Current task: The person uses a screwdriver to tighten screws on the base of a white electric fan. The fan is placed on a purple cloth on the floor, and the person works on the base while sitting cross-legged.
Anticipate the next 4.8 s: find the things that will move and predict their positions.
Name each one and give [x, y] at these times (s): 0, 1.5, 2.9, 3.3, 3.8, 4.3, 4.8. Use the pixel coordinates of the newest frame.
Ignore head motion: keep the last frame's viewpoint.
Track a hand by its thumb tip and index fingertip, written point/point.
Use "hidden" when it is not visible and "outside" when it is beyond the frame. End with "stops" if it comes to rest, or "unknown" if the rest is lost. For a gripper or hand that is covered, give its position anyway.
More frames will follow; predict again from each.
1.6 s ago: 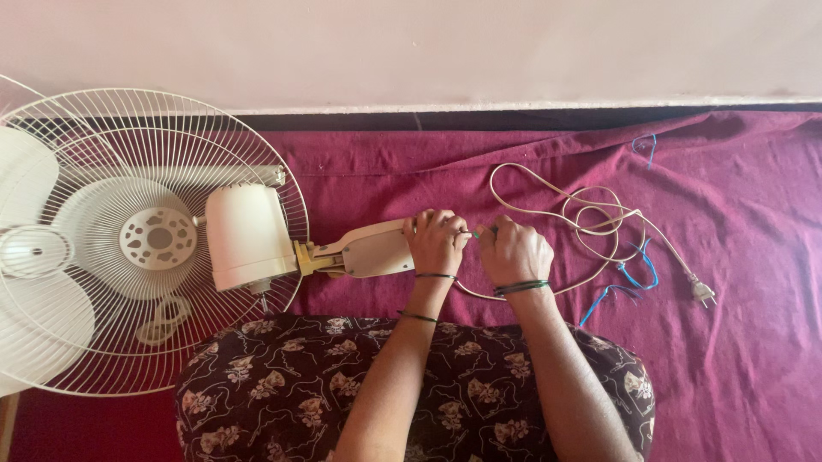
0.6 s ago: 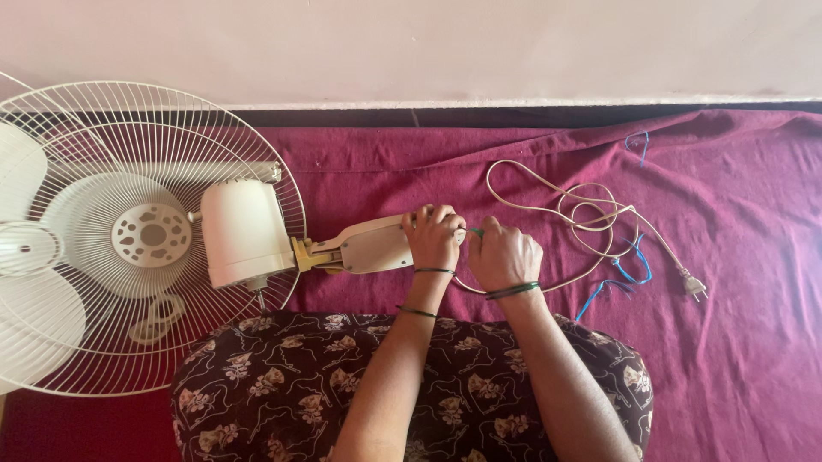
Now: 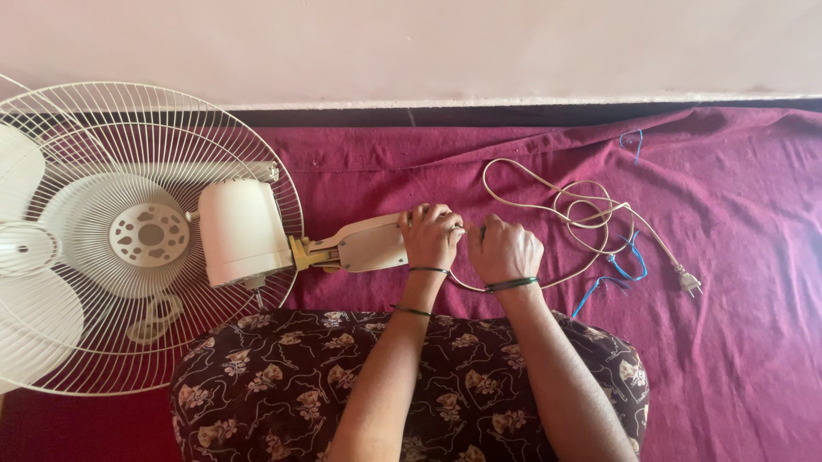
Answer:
right hand: [473, 225]/[488, 232] [467, 233]/[480, 232] [467, 221]/[485, 222] [474, 228]/[481, 229] [484, 234]/[500, 223] [487, 220]/[509, 232] [476, 227]/[499, 231]

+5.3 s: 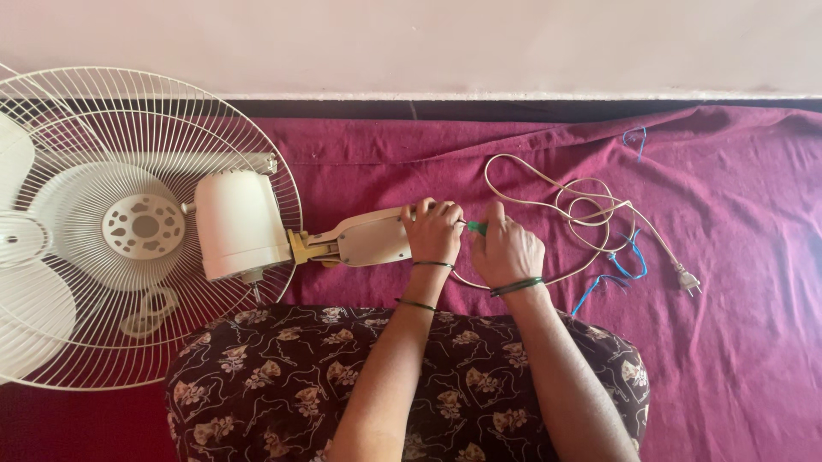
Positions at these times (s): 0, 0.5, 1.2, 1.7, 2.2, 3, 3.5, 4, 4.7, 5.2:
green-handled screwdriver: [477, 227] [479, 221] [488, 216] [489, 219] [478, 229] [491, 240] [504, 237] [490, 261] stops
white electric fan body: [316, 241] [317, 240] [319, 241] [320, 242] [317, 242] [328, 241] [327, 240] [332, 250] stops
left hand: [462, 219]/[458, 217] [462, 219]/[459, 217] [463, 219]/[459, 217] [462, 220]/[460, 213] [460, 218]/[458, 217] [430, 244]/[424, 200] [403, 244]/[409, 205] [417, 277]/[414, 214] [413, 282]/[410, 223] [412, 282]/[411, 223]
right hand: [475, 233]/[491, 221] [467, 216]/[489, 209] [478, 212]/[495, 191] [467, 211]/[493, 221] [473, 233]/[473, 221] [496, 232]/[489, 234] [505, 246]/[500, 230] [488, 263]/[486, 248] stops

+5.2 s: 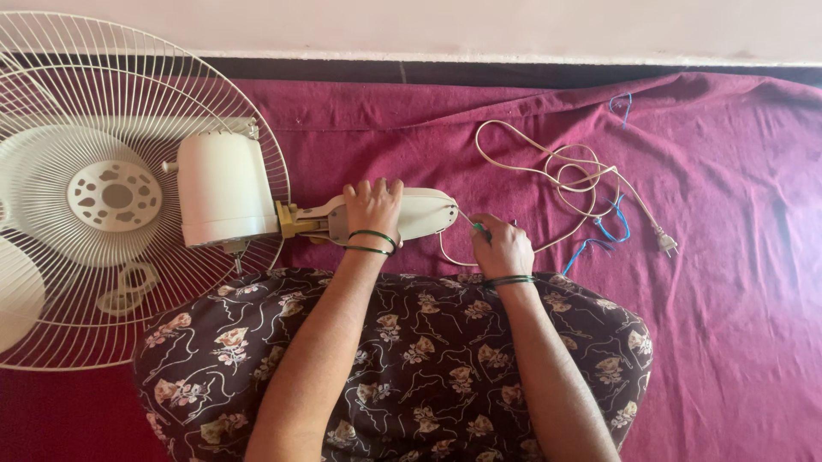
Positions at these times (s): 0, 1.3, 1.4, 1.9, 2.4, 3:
left hand: [395, 246]/[394, 184] [412, 244]/[400, 186] [410, 222]/[402, 181] [411, 245]/[406, 191] [412, 247]/[409, 193] [415, 254]/[410, 195]

